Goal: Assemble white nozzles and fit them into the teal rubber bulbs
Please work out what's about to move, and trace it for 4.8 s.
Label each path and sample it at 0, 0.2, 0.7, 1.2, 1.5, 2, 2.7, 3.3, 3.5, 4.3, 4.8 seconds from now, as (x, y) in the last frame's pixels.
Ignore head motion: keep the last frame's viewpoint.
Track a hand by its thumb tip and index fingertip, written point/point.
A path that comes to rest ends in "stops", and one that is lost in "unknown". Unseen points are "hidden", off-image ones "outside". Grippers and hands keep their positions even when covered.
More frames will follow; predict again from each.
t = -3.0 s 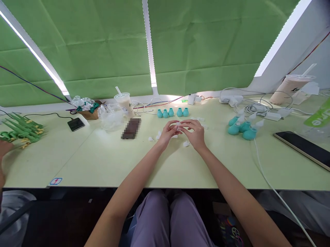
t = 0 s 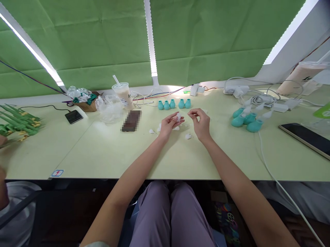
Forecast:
white nozzle tip: (178, 117) (177, 117) (177, 120) (181, 122) (187, 118) (185, 119) (189, 115) (185, 119) (184, 122) stops
white nozzle base: hidden hidden hidden hidden hidden (170, 125) (177, 120) (176, 118) (177, 120) (179, 122) (179, 123)
left hand: (179, 116)/(180, 112) (177, 115)/(179, 112) (181, 117)/(180, 115) (181, 120)/(177, 111) (178, 123)/(176, 114) (169, 127)/(175, 123) (179, 121)/(179, 118) (179, 119)/(178, 116) (179, 121)/(178, 118) (181, 123)/(179, 121) (181, 123)/(180, 122)
right hand: (190, 114)/(188, 115) (208, 108)/(206, 108) (214, 113)/(219, 108) (180, 123)/(181, 120) (186, 118)/(185, 115) (185, 118)/(184, 117) (187, 115)/(186, 114) (183, 122)/(183, 115) (182, 124)/(182, 120) stops

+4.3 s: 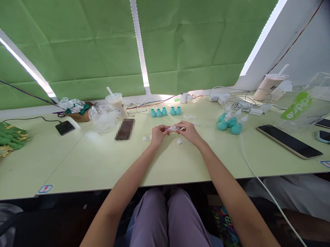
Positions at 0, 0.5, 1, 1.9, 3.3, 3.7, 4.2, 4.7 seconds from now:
teal rubber bulb: (153, 113) (153, 113) (153, 113) (153, 113) (167, 125) (169, 132) stops
white nozzle tip: (175, 128) (174, 129) (175, 131) (172, 129) (185, 116) (181, 123) (180, 130) (178, 132)
white nozzle base: (171, 129) (171, 130) (172, 132) (169, 129) (182, 119) (177, 127) (176, 132) (174, 133)
left hand: (173, 129)/(171, 128) (172, 130)/(171, 129) (174, 132)/(173, 131) (172, 130)/(171, 127) (168, 118)/(166, 121) (176, 132)/(171, 134) (175, 134)/(172, 133) (174, 136)/(172, 134)
right hand: (174, 130)/(172, 127) (174, 131)/(172, 128) (174, 134)/(172, 131) (172, 131)/(171, 128) (181, 119)/(179, 118) (175, 126)/(177, 125) (176, 132)/(176, 130) (175, 134)/(173, 133)

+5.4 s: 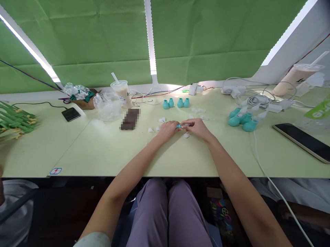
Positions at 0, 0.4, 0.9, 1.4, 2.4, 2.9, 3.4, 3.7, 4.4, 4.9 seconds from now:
teal rubber bulb: (178, 126) (177, 117) (187, 115) (241, 122) (242, 126) stops
white nozzle tip: (186, 125) (184, 110) (198, 103) (257, 108) (260, 116) (254, 116) stops
white nozzle base: (182, 126) (181, 114) (195, 107) hidden hidden (250, 120) stops
left hand: (182, 129)/(179, 127) (180, 117)/(180, 116) (178, 116)/(175, 108) (171, 112)/(170, 108) (173, 115)/(172, 111) (164, 120)/(169, 118) (169, 122)/(171, 125) (168, 122)/(170, 124) (171, 119)/(172, 116) (172, 118)/(173, 117)
right hand: (182, 127)/(180, 126) (183, 120)/(182, 112) (188, 114)/(188, 112) (229, 122)/(233, 121) (242, 120)/(263, 115) (185, 124)/(182, 123) (180, 124)/(179, 124) (179, 124)/(179, 125) (187, 121)/(185, 121) (192, 123)/(189, 122)

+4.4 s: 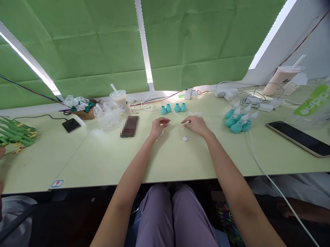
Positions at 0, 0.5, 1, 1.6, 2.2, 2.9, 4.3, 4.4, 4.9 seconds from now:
white nozzle base: hidden hidden hidden (163, 132) (170, 124) (171, 123) (172, 122) stops
left hand: (170, 124)/(170, 122) (170, 123)/(171, 122) (174, 125)/(172, 118) (163, 134)/(165, 132) (173, 126)/(170, 123) (173, 124)/(170, 123) (173, 122)/(172, 122) (173, 122)/(171, 122) (176, 123)/(173, 120)
right hand: (185, 125)/(183, 125) (190, 127)/(187, 126) (171, 126)/(170, 123) (179, 116)/(175, 115) (175, 121)/(169, 120) (173, 122)/(171, 122) (173, 121)/(173, 122) (173, 122)/(173, 123) (175, 121)/(176, 121)

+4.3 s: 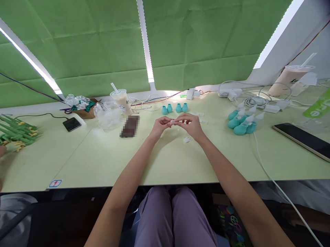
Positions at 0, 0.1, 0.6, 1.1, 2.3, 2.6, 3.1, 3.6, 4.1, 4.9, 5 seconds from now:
right hand: (174, 122)/(174, 122) (174, 123)/(174, 123) (176, 122)/(177, 121) (177, 121)/(177, 120) (174, 122)/(175, 121) (175, 123)/(175, 123) (175, 124)/(176, 123) (177, 122)/(175, 120) (177, 124)/(175, 122) (185, 129)/(184, 130) (185, 128)/(184, 130)

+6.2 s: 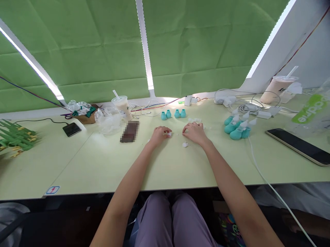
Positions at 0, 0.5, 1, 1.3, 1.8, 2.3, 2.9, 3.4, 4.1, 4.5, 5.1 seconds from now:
white nozzle tip: hidden (189, 126) (190, 126) (178, 121) (167, 124) (172, 126) (175, 128) (175, 126) stops
left hand: (169, 136)/(172, 132) (159, 125)/(161, 125) (191, 127)/(189, 124) (181, 123)/(181, 116) (168, 120)/(172, 123) (173, 123)/(175, 127) (175, 123)/(182, 130) (175, 123)/(178, 132) (175, 123)/(175, 130) stops
right hand: (184, 133)/(184, 134) (203, 117)/(202, 117) (208, 114)/(206, 114) (199, 115)/(197, 115) (178, 124)/(177, 124) (177, 124)/(176, 124) (176, 125)/(175, 125) (176, 126)/(173, 125) (175, 124)/(172, 121) (175, 124)/(171, 123) (174, 127)/(171, 122)

